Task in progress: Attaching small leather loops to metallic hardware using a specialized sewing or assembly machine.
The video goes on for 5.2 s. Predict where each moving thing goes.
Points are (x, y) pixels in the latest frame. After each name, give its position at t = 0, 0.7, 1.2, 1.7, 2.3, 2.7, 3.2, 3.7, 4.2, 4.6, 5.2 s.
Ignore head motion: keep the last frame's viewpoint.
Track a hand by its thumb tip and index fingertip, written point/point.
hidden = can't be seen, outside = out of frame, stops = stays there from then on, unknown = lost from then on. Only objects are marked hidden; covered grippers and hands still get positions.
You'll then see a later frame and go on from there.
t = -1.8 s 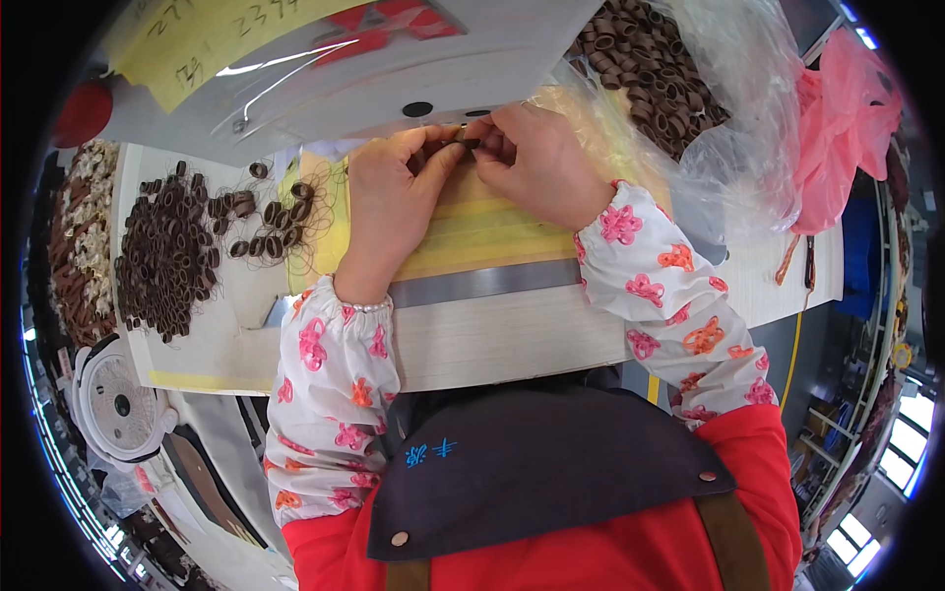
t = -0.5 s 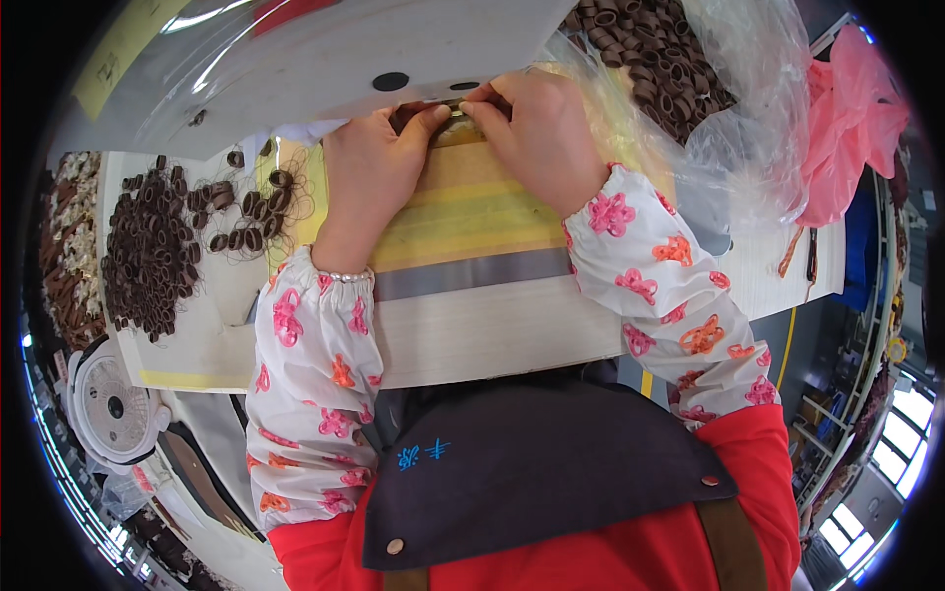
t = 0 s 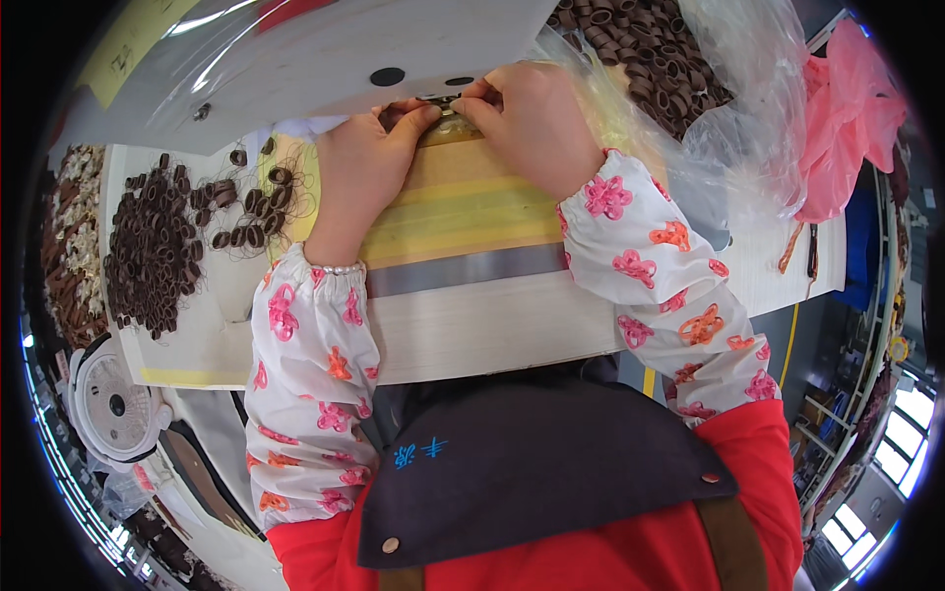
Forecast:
brown leather loop: (444, 103) (444, 97) (303, 209) (303, 209) (303, 209) (303, 209) (303, 209) (303, 209) hidden hidden hidden
brown leather loop: hidden hidden (483, 200) (447, 132) (454, 110) (458, 108) (456, 104) (452, 101) (347, 169) hidden hidden
left hand: (433, 108)/(418, 113) (425, 124)/(419, 114) (461, 142)/(461, 131) (442, 140)/(438, 128) (442, 116)/(418, 135) (450, 112)/(423, 137) (439, 110)/(417, 134) (439, 110)/(422, 116) (336, 174)/(319, 199) (438, 140)/(434, 103) (449, 126)/(431, 130)
right hand: (467, 102)/(481, 97) (472, 105)/(485, 91) (465, 208)/(462, 187) (459, 130)/(468, 122) (476, 108)/(483, 103) (474, 105)/(483, 98) (473, 104)/(484, 99) (470, 103)/(483, 98) (622, 59)/(624, 48) (611, 54)/(593, 35) (477, 131)/(469, 112)

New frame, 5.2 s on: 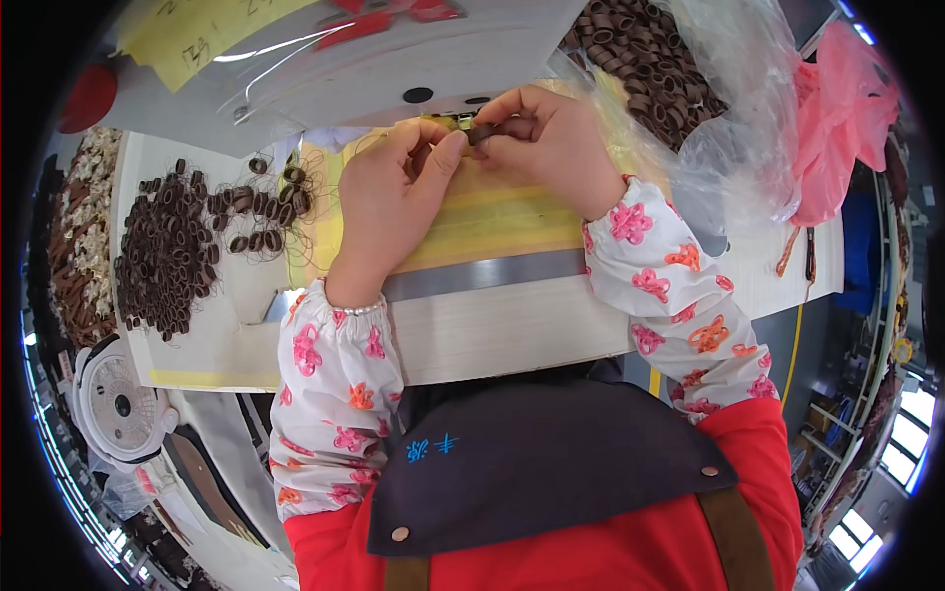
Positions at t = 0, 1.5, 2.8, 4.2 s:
brown leather loop: (478, 134) (465, 122) (453, 117) (318, 218)
brown leather loop: (518, 129) hidden hidden (459, 146)
left hand: (461, 140)/(443, 144) (453, 128)/(442, 125) (446, 122)/(430, 125) (451, 158)/(449, 143)
right hand: (486, 145)/(479, 127) (484, 122)/(490, 112) (474, 120)/(490, 116) (464, 144)/(478, 146)

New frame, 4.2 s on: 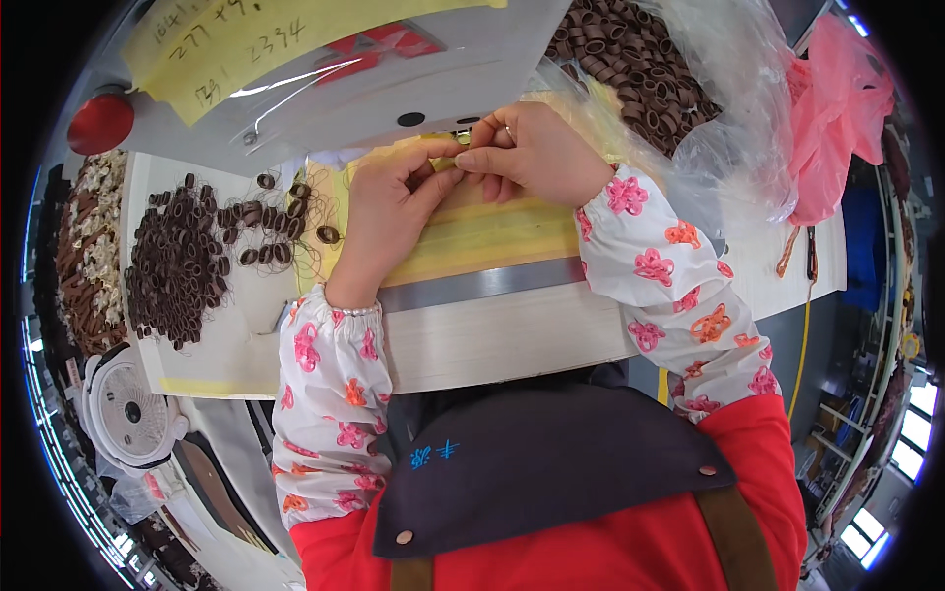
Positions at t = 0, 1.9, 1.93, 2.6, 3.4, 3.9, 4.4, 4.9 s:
brown leather loop: (459, 160) (462, 135) (464, 135) (404, 176) (347, 201) stops
brown leather loop: hidden hidden hidden hidden hidden (472, 160) (461, 172) (429, 185)
left hand: (452, 171)/(450, 157) (449, 138)/(437, 140) (452, 137)/(439, 140) (382, 199)/(374, 205) (435, 156)/(423, 139) (440, 149)/(421, 140) (473, 178)/(459, 170) (457, 188)/(449, 182)
right hand: (464, 158)/(477, 159) (477, 135)/(487, 129) (478, 135)/(488, 129) (514, 129)/(522, 119) (637, 54)/(639, 43) (478, 180)/(483, 161) (473, 188)/(475, 171) (463, 202)/(448, 174)

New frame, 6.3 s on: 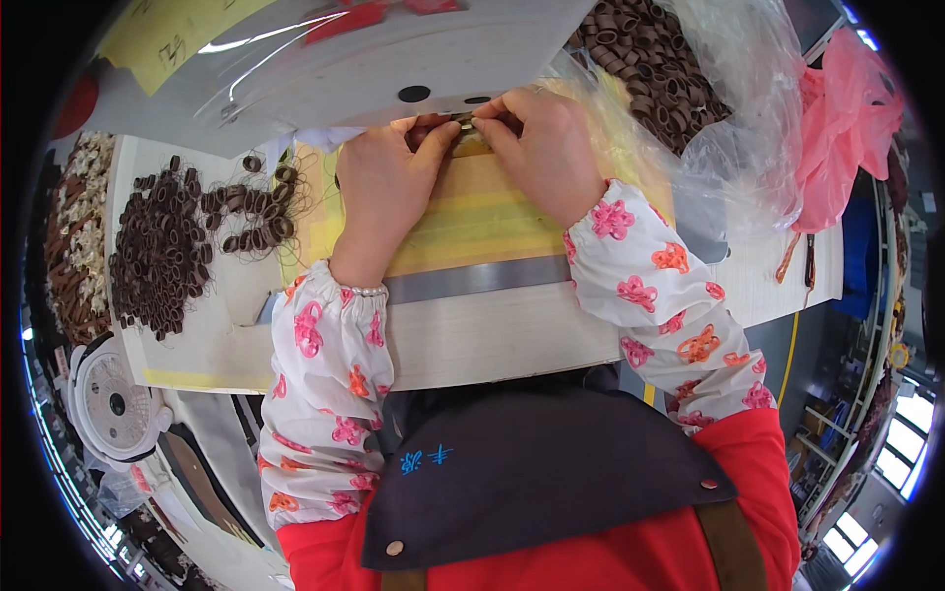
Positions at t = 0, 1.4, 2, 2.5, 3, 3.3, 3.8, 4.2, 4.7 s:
brown leather loop: (464, 121) (453, 112) (302, 237) stops
brown leather loop: hidden hidden (495, 155) (469, 149) (463, 124) stops
left hand: (451, 127)/(438, 126) (441, 132)/(428, 127) (452, 175)/(460, 163) (454, 165)/(456, 143) (452, 133)/(433, 143) (454, 125)/(436, 141) (453, 126)/(436, 128) (449, 126)/(426, 138) (453, 127)/(435, 130)
right hand: (483, 120)/(490, 112) (481, 118)/(492, 111) (483, 175)/(486, 166) (474, 153)/(479, 142) (483, 125)/(487, 115) stops

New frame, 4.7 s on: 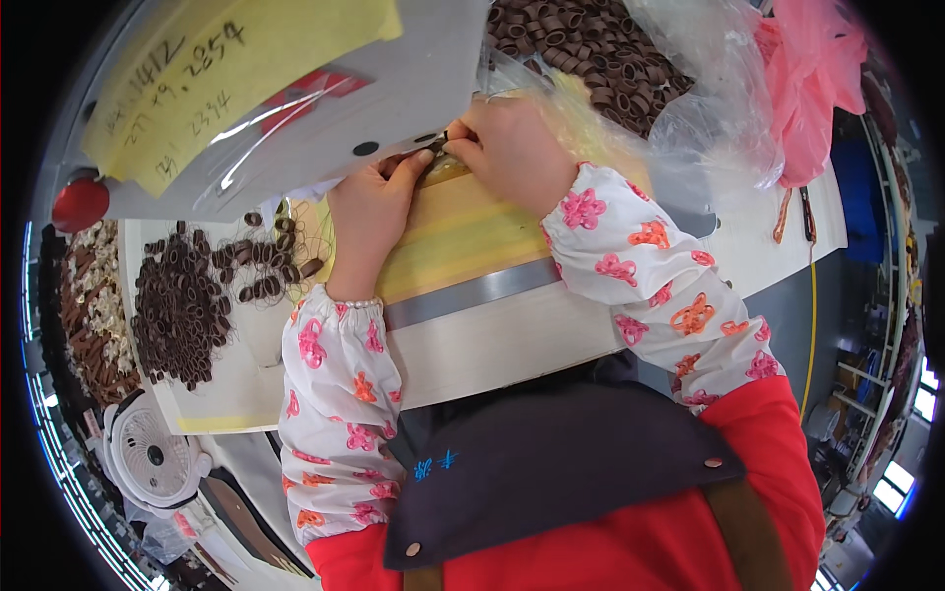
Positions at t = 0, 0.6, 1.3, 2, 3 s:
brown leather loop: (437, 143) (359, 214) (338, 196) hidden hidden
brown leather loop: hidden hidden hidden (481, 119) (453, 177)
left hand: (427, 155)/(413, 160) (347, 223)/(335, 249) (419, 168)/(400, 164) (437, 170)/(428, 160) (461, 184)/(449, 177)
right hand: (452, 145)/(462, 136) (562, 32)/(567, 24) (572, 15)/(564, 9) (495, 116)/(484, 111) (463, 184)/(452, 164)

